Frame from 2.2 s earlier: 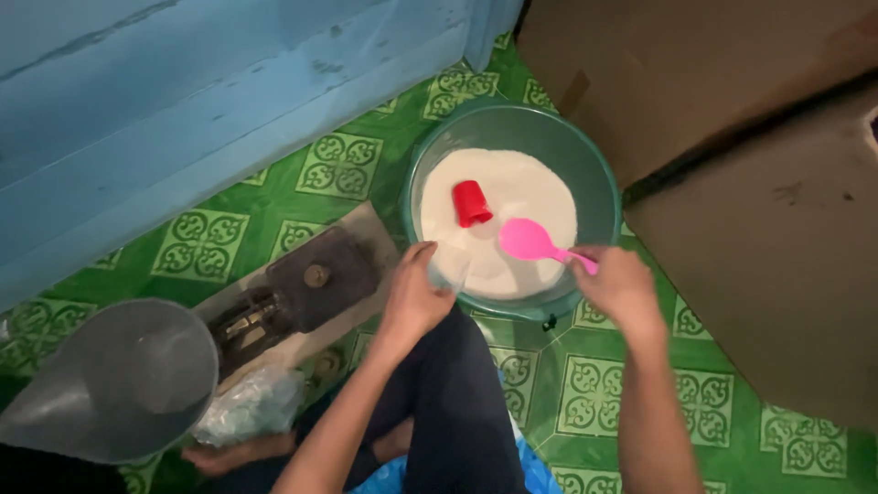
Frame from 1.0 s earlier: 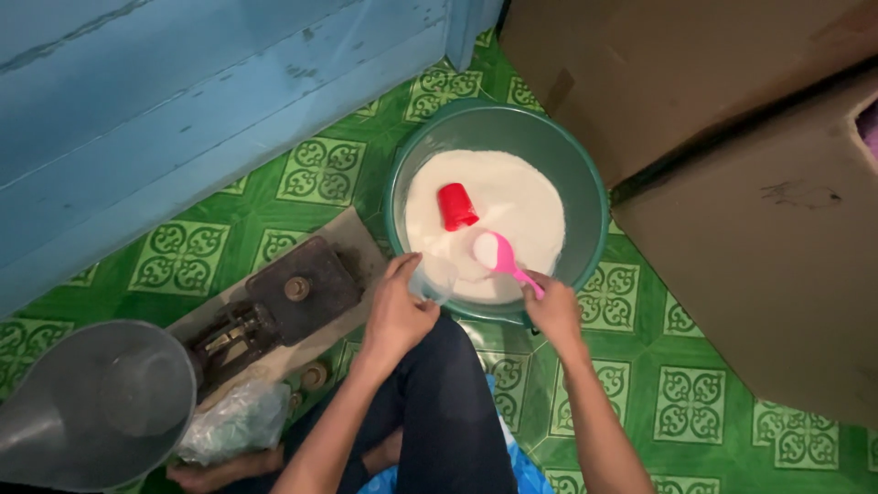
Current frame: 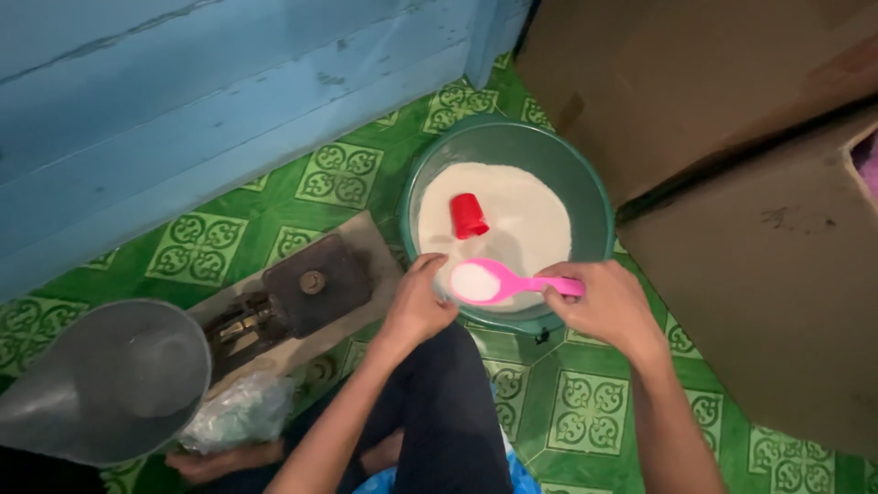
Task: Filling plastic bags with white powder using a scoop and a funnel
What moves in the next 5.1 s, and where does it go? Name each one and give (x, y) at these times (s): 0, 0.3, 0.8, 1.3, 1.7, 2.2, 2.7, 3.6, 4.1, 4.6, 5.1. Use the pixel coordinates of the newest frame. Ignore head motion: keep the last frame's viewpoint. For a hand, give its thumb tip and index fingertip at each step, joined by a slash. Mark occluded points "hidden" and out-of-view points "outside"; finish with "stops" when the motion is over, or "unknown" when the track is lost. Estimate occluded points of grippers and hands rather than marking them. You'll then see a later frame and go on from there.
pink plastic spoon: (508, 284) (488, 280) (438, 273) (504, 258) (524, 294) (517, 297) (510, 300) stops
small clear plastic bag with white powder: (450, 279) (447, 285) (435, 271) (429, 277) (418, 273) (408, 287) (330, 347) (197, 437) (173, 422) (105, 405) (37, 389)
left hand: (449, 304)/(447, 262) (447, 307)/(448, 261) (444, 289)/(431, 248) (426, 293)/(416, 250) (416, 301)/(406, 251) (405, 321)/(389, 258) (332, 411)/(294, 328) (268, 453)/(230, 422) outside/(141, 485) (132, 432)/(115, 400) (91, 465)/(73, 442)
right hand: (546, 294)/(539, 282) (518, 284)/(521, 281) (467, 294)/(464, 291) (541, 279)/(541, 261) (534, 304)/(538, 301) (493, 287)/(514, 268) (362, 369)/(381, 308) (139, 467)/(145, 449) (215, 369)/(212, 358) (25, 439)/(15, 419) (36, 357)/(31, 344)

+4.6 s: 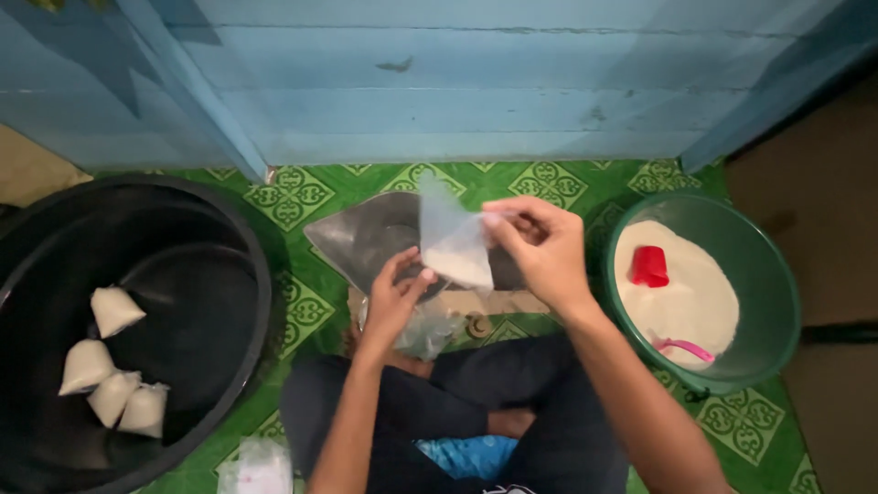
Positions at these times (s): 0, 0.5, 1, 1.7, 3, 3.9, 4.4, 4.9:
small clear plastic bag with white powder: (454, 240) (423, 208) (427, 224) (444, 260) (462, 255) (462, 247) stops
left hand: (428, 273)/(413, 249) (385, 283)/(373, 263) (376, 318)/(371, 303) (434, 308)/(427, 288) (453, 244)/(452, 228) (452, 245)/(452, 241) (453, 265)/(452, 250) (457, 264)/(458, 247)
right hand: (481, 221)/(483, 207) (449, 186)/(449, 178) (447, 212)/(449, 218) (461, 288)/(473, 292) (475, 251)/(481, 245) (467, 244)/(475, 215) (476, 232)/(482, 236) (472, 236)/(473, 226)

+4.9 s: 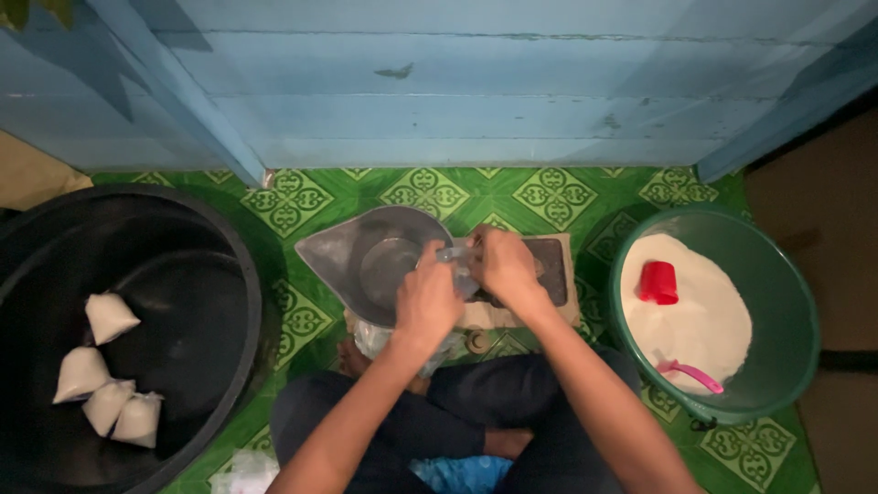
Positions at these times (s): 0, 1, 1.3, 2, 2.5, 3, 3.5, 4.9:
pink plastic spoon: (686, 370) (686, 370) (686, 370) (686, 370) (686, 370) (689, 370) (692, 369) (693, 342)
small clear plastic bag with white powder: (458, 269) (443, 279) stops
left hand: (454, 294)/(456, 273) outside outside outside outside/(560, 484) (574, 388)/(572, 384) (547, 393)/(540, 390) (530, 402)/(522, 400)
right hand: (472, 260)/(474, 248) outside outside outside (561, 430)/(551, 437) (672, 345)/(692, 348) (705, 373)/(695, 394) (725, 385)/(710, 372)

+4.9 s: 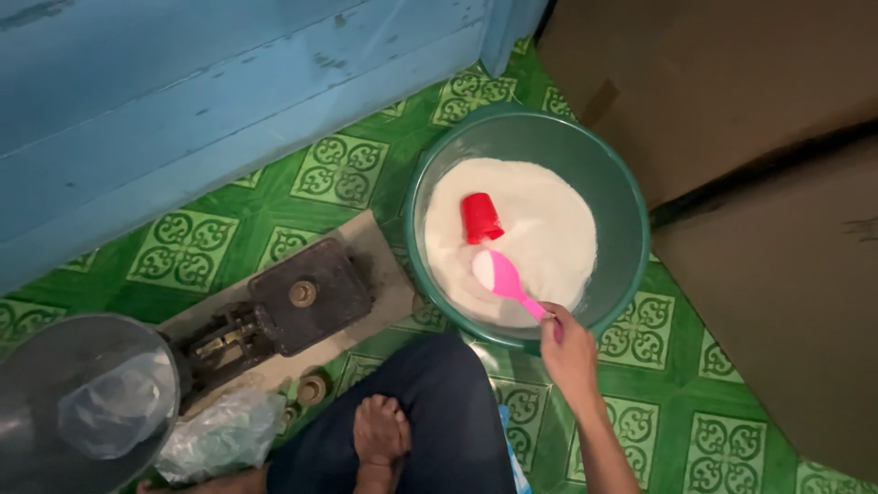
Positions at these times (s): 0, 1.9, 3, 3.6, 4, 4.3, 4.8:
pink plastic spoon: (510, 283) (143, 488) (39, 465) (27, 464) (48, 455) (51, 452) (52, 449)
left hand: (402, 415)/(395, 416) (167, 475)/(176, 449) (163, 470)/(171, 461) (174, 469)/(180, 459) (191, 457)/(197, 450) (186, 457)/(191, 457) (211, 436)/(201, 440)
right hand: (551, 319)/(540, 306) (226, 484)/(228, 444) (76, 458)/(121, 414) (56, 455)/(105, 407) (78, 453)/(114, 407) (85, 455)/(113, 414) (92, 453)/(111, 421)

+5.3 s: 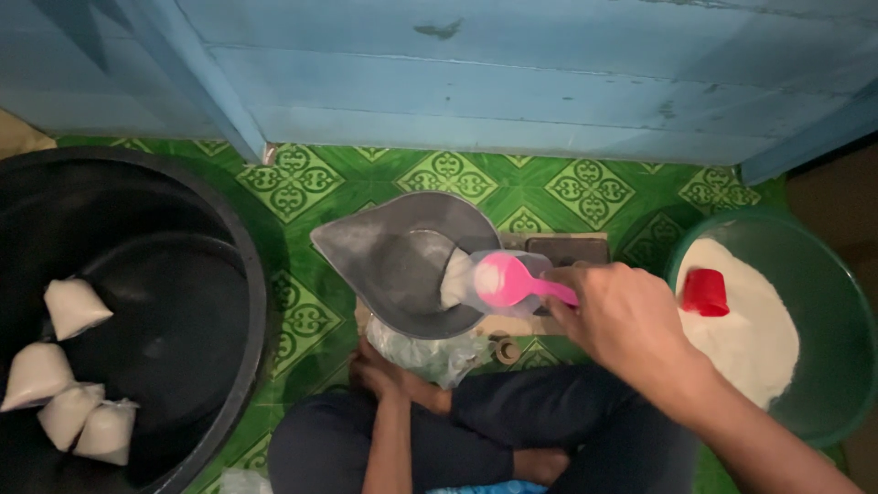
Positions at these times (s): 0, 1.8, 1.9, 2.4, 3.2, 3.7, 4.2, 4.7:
pink plastic spoon: (525, 283) (737, 343) (810, 368) (771, 403) (747, 389) stops
left hand: (374, 339)/(355, 342) (387, 325)/(394, 309) (358, 326)/(354, 318) (349, 336)/(351, 346) (601, 408)/(602, 407) (796, 431)/(802, 436) (832, 389)/(806, 361) (790, 379)/(785, 379)
right hand: (559, 308)/(552, 289) (797, 377)/(781, 362) (865, 417)/(842, 395) (788, 405)/(788, 416) (723, 480)/(743, 467) outside outside outside

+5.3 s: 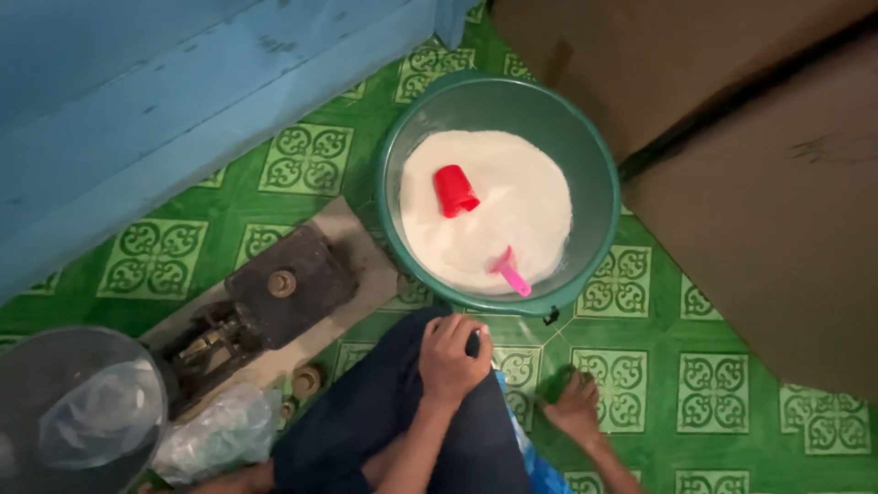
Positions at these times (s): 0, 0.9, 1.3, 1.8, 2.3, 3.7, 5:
pink plastic spoon: (510, 272) (512, 264) (503, 255) (474, 252) (500, 250) (339, 338) (45, 477)
left hand: (480, 328)/(482, 334) (478, 326)/(477, 333) (476, 325)/(475, 332) (477, 325)/(477, 331) (474, 326)/(475, 333) (374, 459)/(340, 433) (365, 467)/(345, 441)
right hand: (542, 389)/(572, 371) (518, 277)/(528, 286) (522, 274)/(523, 281) (492, 272)/(492, 280) (531, 273)/(523, 272) (427, 358)/(402, 331) (77, 477)/(124, 412)

